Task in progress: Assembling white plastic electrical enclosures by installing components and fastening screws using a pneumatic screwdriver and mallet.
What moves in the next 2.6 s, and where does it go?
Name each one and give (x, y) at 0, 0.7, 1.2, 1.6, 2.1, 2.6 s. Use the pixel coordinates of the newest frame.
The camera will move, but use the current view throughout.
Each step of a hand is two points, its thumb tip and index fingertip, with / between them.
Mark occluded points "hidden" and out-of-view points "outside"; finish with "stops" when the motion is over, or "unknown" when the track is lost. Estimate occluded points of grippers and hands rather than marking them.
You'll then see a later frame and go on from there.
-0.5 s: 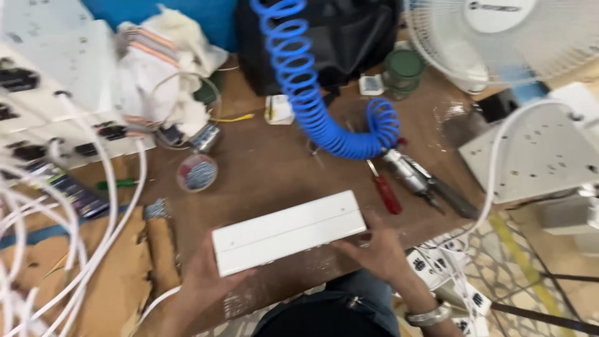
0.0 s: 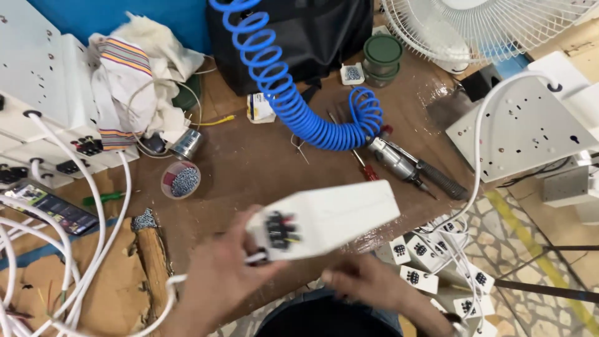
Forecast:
white plastic enclosure with cable: (318, 221) (383, 245) (407, 254) (405, 273) (324, 222) (306, 194)
left hand: (285, 261)/(257, 200) (355, 300)/(349, 232) (376, 310)/(375, 237) (376, 335)/(378, 281) (274, 276)/(281, 224) (274, 239)/(267, 197)
right hand: (327, 267)/(329, 264) (374, 269)/(358, 262) (396, 272)/(380, 260) (502, 272)/(445, 284) (395, 220)/(368, 222) (395, 154)/(416, 93)

